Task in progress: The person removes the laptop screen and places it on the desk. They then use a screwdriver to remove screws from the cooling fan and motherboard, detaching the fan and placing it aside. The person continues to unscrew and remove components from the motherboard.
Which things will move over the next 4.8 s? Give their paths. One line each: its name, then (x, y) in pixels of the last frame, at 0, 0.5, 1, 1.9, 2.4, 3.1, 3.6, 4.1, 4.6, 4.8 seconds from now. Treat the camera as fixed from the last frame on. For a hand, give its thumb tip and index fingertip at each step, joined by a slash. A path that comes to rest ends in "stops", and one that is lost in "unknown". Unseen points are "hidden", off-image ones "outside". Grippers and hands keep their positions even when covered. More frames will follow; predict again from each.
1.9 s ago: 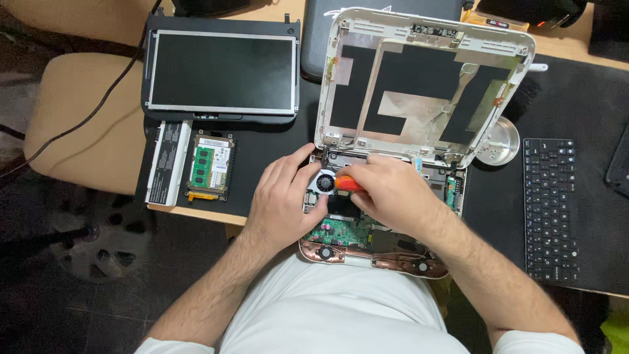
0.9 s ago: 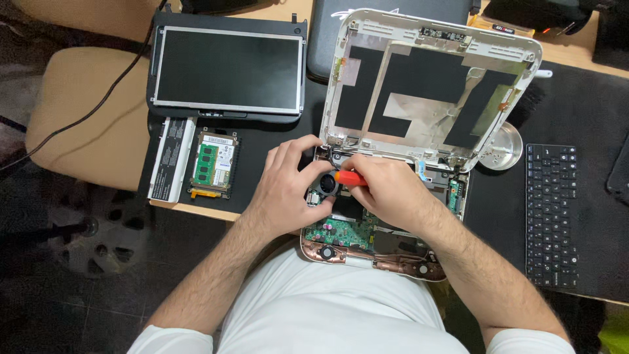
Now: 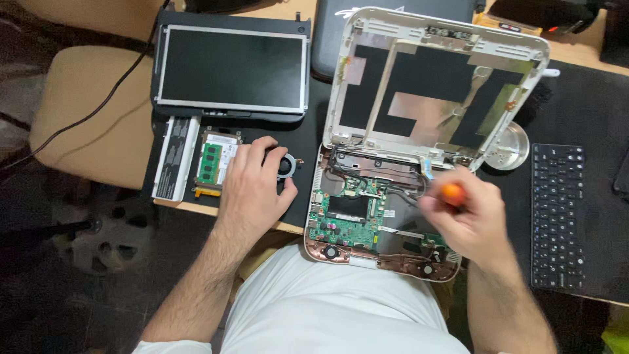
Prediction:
red and orange screwdriver: (451, 194) (529, 229) (528, 214) (514, 208) (450, 208) hidden hidden hidden hidden hidden
small silver cooling fan: (282, 166) (271, 163) (260, 150) stops
left hand: (283, 180)/(283, 151) (274, 178)/(273, 149) (302, 184)/(303, 160) (351, 180)/(347, 180) (360, 193)/(354, 189) (345, 186)/(343, 184) (345, 185)/(344, 184) (348, 184)/(347, 184) stops
right hand: (422, 196)/(428, 198) (504, 214)/(510, 227) (508, 217)/(508, 212) (507, 206)/(495, 198) (421, 207)/(432, 203) (376, 192)/(377, 193) (372, 192)/(376, 195) (372, 188)/(376, 194) (373, 187)/(373, 190) (375, 188)/(373, 187)

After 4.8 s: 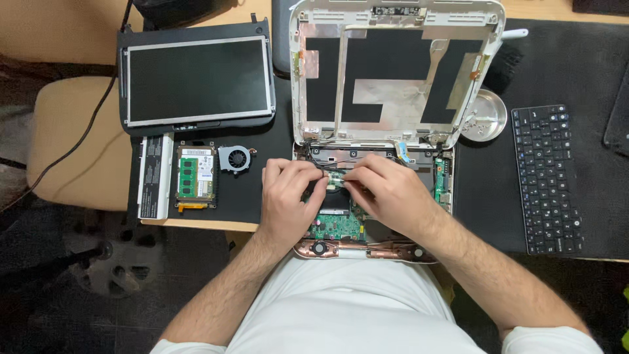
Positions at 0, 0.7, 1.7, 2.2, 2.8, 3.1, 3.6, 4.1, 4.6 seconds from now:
left hand: (325, 177)/(325, 176) (319, 190)/(323, 186) (317, 197)/(321, 183) (317, 191)/(317, 190) (317, 193)/(317, 193) (317, 191)/(318, 192) (314, 192)/(316, 192) (314, 192)/(318, 191) (317, 195)/(320, 198)
right hand: (352, 179)/(349, 179) (369, 197)/(358, 197) (357, 179)/(374, 160) (351, 180)/(370, 162) (353, 179)/(370, 163) (353, 180)/(369, 164) (351, 183)/(367, 165) stops

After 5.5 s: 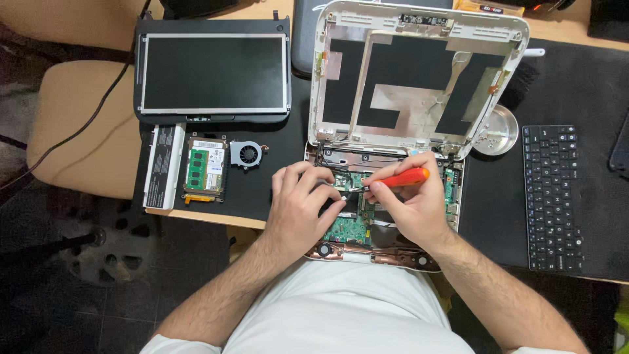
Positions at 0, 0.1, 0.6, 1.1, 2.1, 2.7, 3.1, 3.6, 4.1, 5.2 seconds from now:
red and orange screwdriver: (400, 179) (408, 179) (440, 180) (444, 206) (428, 213) (412, 209) (403, 221) (402, 226) (399, 230) (395, 227)
left hand: (341, 201)/(334, 200) (340, 198)/(334, 199) (338, 198)/(332, 196) (361, 203)/(360, 191) (367, 188)/(364, 186) (366, 187)/(364, 185) (367, 187)/(365, 185) (368, 187)/(368, 186) (372, 184)/(370, 186) (376, 184)/(371, 186)
right hand: (373, 184)/(397, 170) (381, 181)/(406, 168) (409, 180)/(436, 169) (420, 202)/(441, 194) (406, 212)/(415, 208) (393, 206)/(397, 203) (391, 213)/(393, 213) (389, 214)/(393, 215) (387, 214)/(389, 217) (386, 221)/(386, 220)

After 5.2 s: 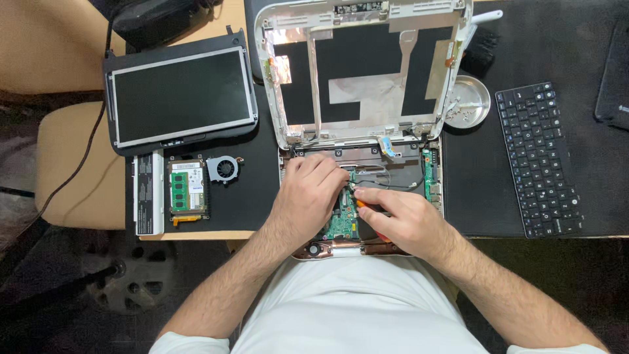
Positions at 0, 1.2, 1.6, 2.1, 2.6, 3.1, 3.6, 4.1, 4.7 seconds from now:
red and orange screwdriver: (371, 218) (409, 229) (431, 210) (412, 211) (408, 211) (426, 204) (422, 200) (390, 187) (382, 183)
left hand: (347, 178)/(343, 181) (333, 169)/(336, 160) (295, 181)/(295, 177) (301, 172)/(302, 176) (320, 147)/(316, 151) (294, 190)/(290, 188) (316, 223)/(312, 215) (349, 232)/(348, 221) (349, 234)/(349, 221)
right hand: (362, 213)/(363, 212) (386, 223)/(396, 218) (406, 209)/(412, 208) (391, 209)/(398, 209) (387, 210)/(394, 210) (399, 204)/(406, 205) (399, 204)/(404, 208) (371, 201)/(381, 183) (365, 203)/(374, 179)

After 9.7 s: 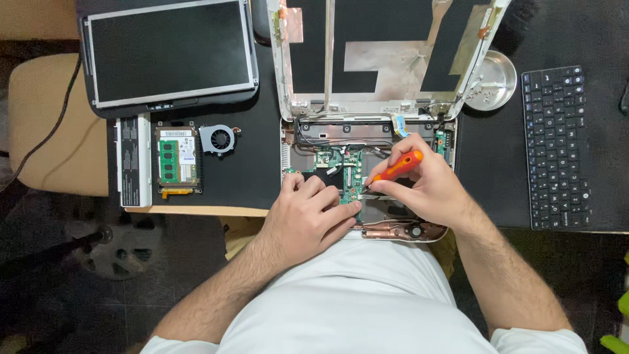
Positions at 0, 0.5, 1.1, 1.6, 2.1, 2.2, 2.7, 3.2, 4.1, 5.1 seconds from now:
red and orange screwdriver: (397, 168) (400, 168) (396, 173) (394, 174) (396, 171) (397, 171) (397, 175) (411, 168) (383, 204) (485, 191)
left hand: (356, 215)/(354, 208) (355, 215)/(354, 207) (357, 215)/(354, 208) (356, 216)/(355, 208) (356, 215)/(353, 208) (356, 215)/(354, 208) (356, 215)/(354, 208) (355, 215)/(354, 207) (355, 215)/(353, 208) (396, 206)/(389, 203)
right hand: (373, 187)/(387, 165) (374, 189)/(388, 166) (371, 194)/(385, 171) (372, 193)/(384, 172) (373, 189)/(387, 166) (374, 189)/(388, 166) (372, 193)/(387, 171) (384, 189)/(397, 173) (368, 204)/(378, 198) (484, 183)/(472, 187)

